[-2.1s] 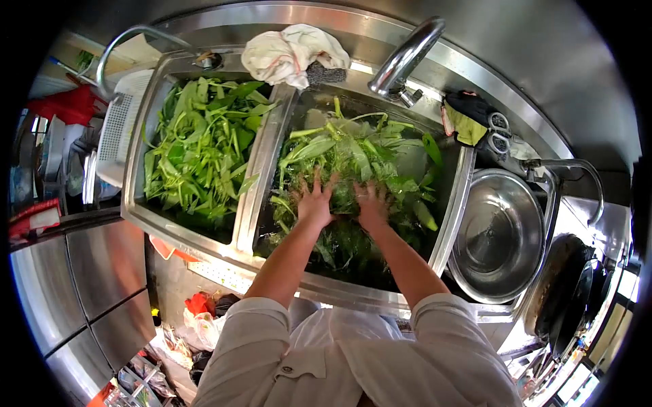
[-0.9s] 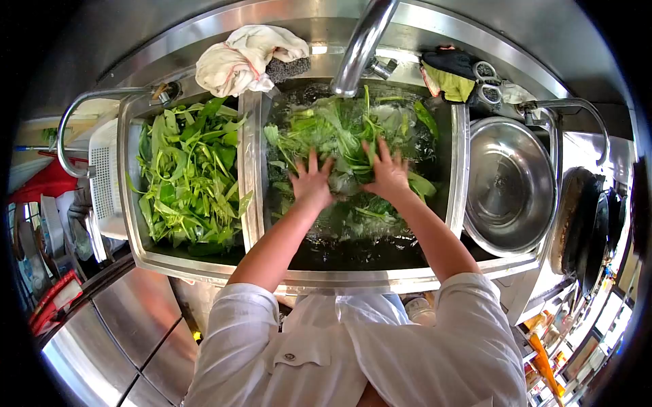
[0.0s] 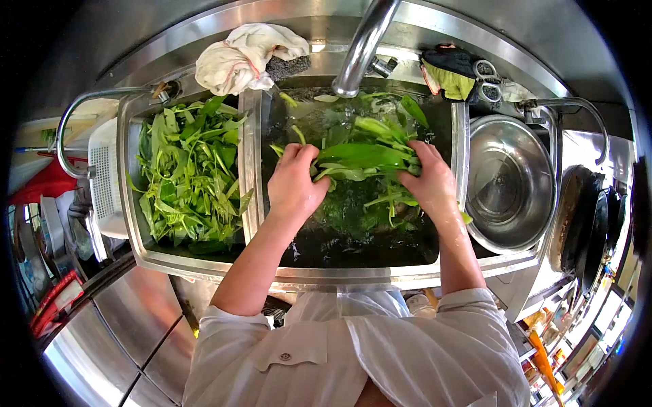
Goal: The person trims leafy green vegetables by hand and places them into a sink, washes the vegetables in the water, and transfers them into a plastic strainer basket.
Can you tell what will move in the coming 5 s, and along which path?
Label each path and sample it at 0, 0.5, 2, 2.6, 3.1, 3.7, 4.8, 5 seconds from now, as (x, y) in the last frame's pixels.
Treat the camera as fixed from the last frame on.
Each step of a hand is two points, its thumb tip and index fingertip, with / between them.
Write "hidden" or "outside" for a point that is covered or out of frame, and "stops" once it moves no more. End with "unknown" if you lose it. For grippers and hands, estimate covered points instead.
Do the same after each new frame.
large bunch of leafy greens: (365, 163) (351, 164) (162, 153) (191, 171) stops
bunch of leafy green stalks: hidden hidden hidden (341, 143) (337, 166) (341, 212) (338, 196) (334, 204)
left hand: (326, 178)/(317, 155) (326, 168)/(307, 163) (127, 222)/(109, 191) (319, 185)/(313, 174) (342, 107)/(322, 98) (321, 199)/(312, 190) (314, 205)/(303, 184) (306, 203)/(310, 193)
right hand: (400, 173)/(410, 144) (382, 179)/(368, 149) (143, 234)/(145, 181) (349, 185)/(361, 184) (345, 121)/(355, 109) (360, 205)/(365, 194) (341, 218)/(342, 199) (349, 215)/(343, 201)

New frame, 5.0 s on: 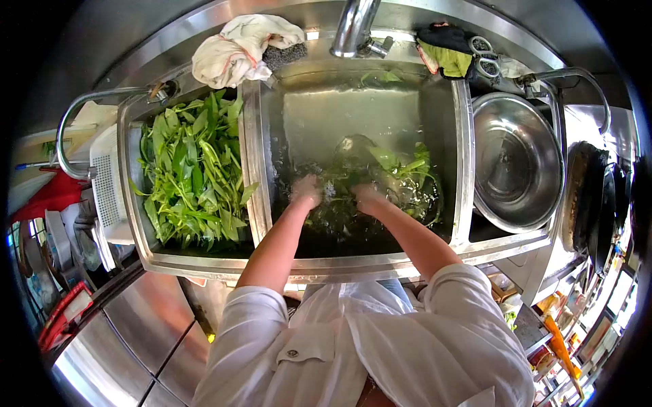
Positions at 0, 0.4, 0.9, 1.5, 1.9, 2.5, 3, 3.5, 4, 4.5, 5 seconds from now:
bunch of leafy green stalks: (341, 193) (348, 179) (177, 170) (191, 170) (191, 170) (191, 170) (191, 170) (191, 170) (191, 170) hidden hidden
small handful of green leaves: hidden hidden (405, 173) (405, 173) (405, 173) (405, 173) (386, 156) (372, 166) (282, 151) (183, 182) hidden
left hand: (312, 193)/(316, 183) (309, 187)/(311, 159) (127, 222)/(107, 191) (186, 205)/(176, 184) (248, 212)/(244, 188) (242, 220)/(240, 210) (364, 185)/(361, 142) (352, 176)/(349, 164) (272, 178)/(250, 159) (196, 219)/(180, 201) (358, 228)/(351, 214)
right hand: (357, 204)/(350, 190) (383, 188)/(381, 162) (169, 208)/(142, 167) (298, 138)/(295, 124) (322, 130)/(319, 118) (252, 151)/(259, 146) (393, 175)/(405, 136) (399, 176)/(395, 163) (314, 157)/(305, 112) (385, 166)/(394, 151) (367, 149)/(370, 144)

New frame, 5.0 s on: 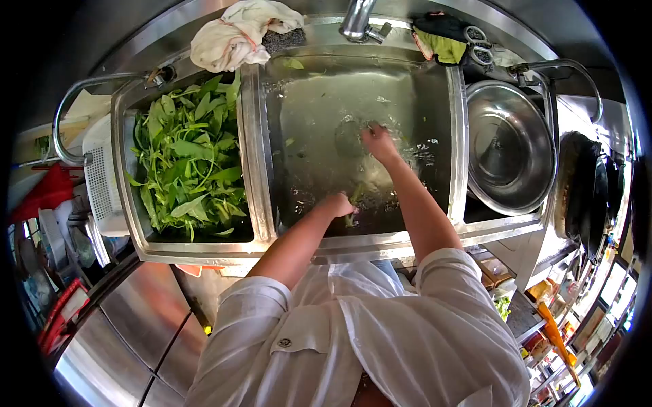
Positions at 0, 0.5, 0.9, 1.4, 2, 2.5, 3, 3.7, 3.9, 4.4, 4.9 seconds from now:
round metal drain plug: (351, 137) (351, 137) (351, 137) (351, 137) (351, 137) (351, 137) (349, 140) (350, 140) (354, 136) (356, 132) (459, 84)
left hand: (354, 210)/(347, 197) (331, 197)/(332, 199) (294, 186)/(297, 182) (185, 199)/(177, 191) (221, 205)/(217, 199) (275, 222)/(248, 202) stops
right hand: (363, 132)/(366, 127) (343, 207)/(348, 203) (324, 195)/(324, 188) (333, 163)/(336, 160) (319, 195)/(319, 187) (350, 138)/(353, 129) (339, 137)/(349, 133) (342, 131)/(350, 127) (341, 131)/(356, 128) (357, 115)/(357, 127) (455, 86)/(469, 84)

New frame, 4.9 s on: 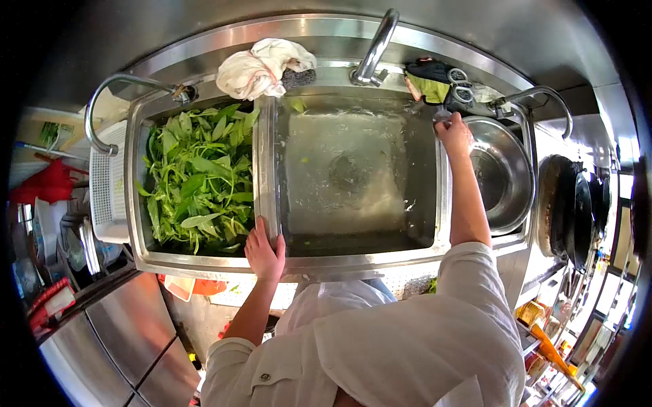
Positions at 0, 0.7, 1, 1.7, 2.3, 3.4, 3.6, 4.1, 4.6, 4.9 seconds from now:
round metal drain plug: (443, 121) (426, 112) (442, 127) stops
bunch of water spinach: hidden hidden hidden (187, 173) (189, 168) (195, 170) (177, 181) (206, 174) (198, 174) (185, 175)
small green leaf scrap: hidden (117, 186) (117, 186) (117, 186) (117, 186) (105, 167) (167, 177) hidden hidden hidden
left hand: (280, 236)/(258, 219) (279, 238)/(256, 221) (247, 242)/(235, 231) (187, 204)/(170, 179) (175, 191)/(174, 178) (107, 170)/(106, 167) (161, 182)/(160, 174) (194, 192)/(190, 170) (183, 178)/(181, 165) (167, 181)/(163, 168)
right hand: (439, 122)/(451, 120) (426, 115)/(436, 110) (276, 163)/(273, 154) (207, 199)/(203, 175) (207, 191)/(214, 165) (192, 165)/(198, 151) (191, 186)/(193, 168) (214, 179)/(219, 155) (217, 172)/(221, 156) (209, 178)/(206, 156)

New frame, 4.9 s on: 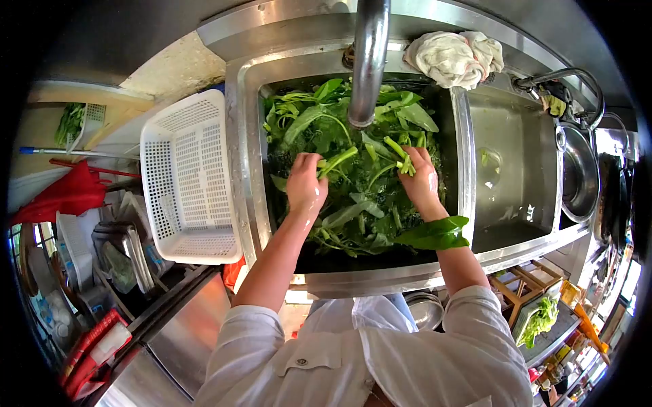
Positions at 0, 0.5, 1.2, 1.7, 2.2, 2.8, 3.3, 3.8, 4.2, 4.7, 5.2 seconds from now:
bunch of water spinach: (362, 168) (352, 171) (370, 166) (363, 157) (350, 173) (359, 169) (352, 156) (220, 168) (117, 185) (199, 190) (199, 190)
left hand: (324, 174)/(320, 157) (330, 176)/(323, 148) (337, 171)/(337, 152) (333, 168)/(330, 146) (342, 188)/(326, 164) (342, 182)/(336, 161) (329, 191)/(318, 154) (149, 259)/(126, 216) (76, 222)/(67, 205) (166, 201)/(165, 197) (210, 218)/(205, 206)
right hand: (398, 173)/(399, 145) (373, 164)/(386, 140) (400, 179)/(406, 157) (406, 168)/(409, 142) (363, 187)/(367, 151) (377, 182)/(381, 169) (388, 187)/(391, 144) (204, 254)/(166, 199) (84, 214)/(70, 184) (188, 201)/(187, 197) (387, 156)/(392, 144)

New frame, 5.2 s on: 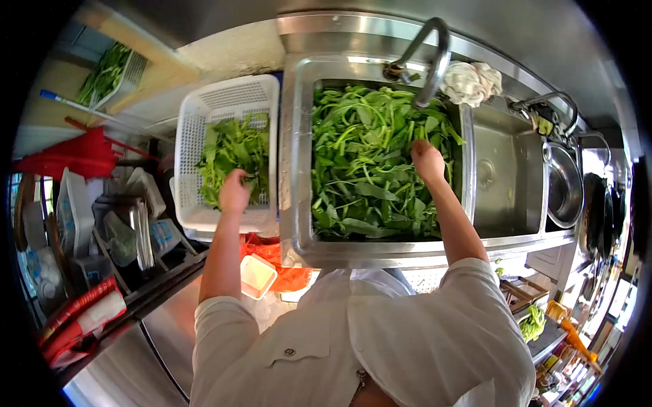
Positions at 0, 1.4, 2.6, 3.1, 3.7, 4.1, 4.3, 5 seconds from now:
bunch of water spinach: (379, 163) (390, 157) (393, 158) (414, 152) (336, 157) (148, 145) (201, 165) (223, 159)
left hand: (249, 185)/(246, 174) (378, 173)/(373, 157) (379, 177)/(373, 158) (393, 168)/(388, 143) (310, 181)/(307, 143) (130, 156)/(128, 142) (191, 172)/(184, 166) (236, 167)/(225, 153)
right hand: (411, 149)/(414, 141) (411, 170)/(412, 152) (411, 174)/(414, 159) (440, 174)/(446, 148) (376, 197)/(385, 162) (149, 131)/(146, 98) (199, 156)/(193, 127) (339, 156)/(338, 144)

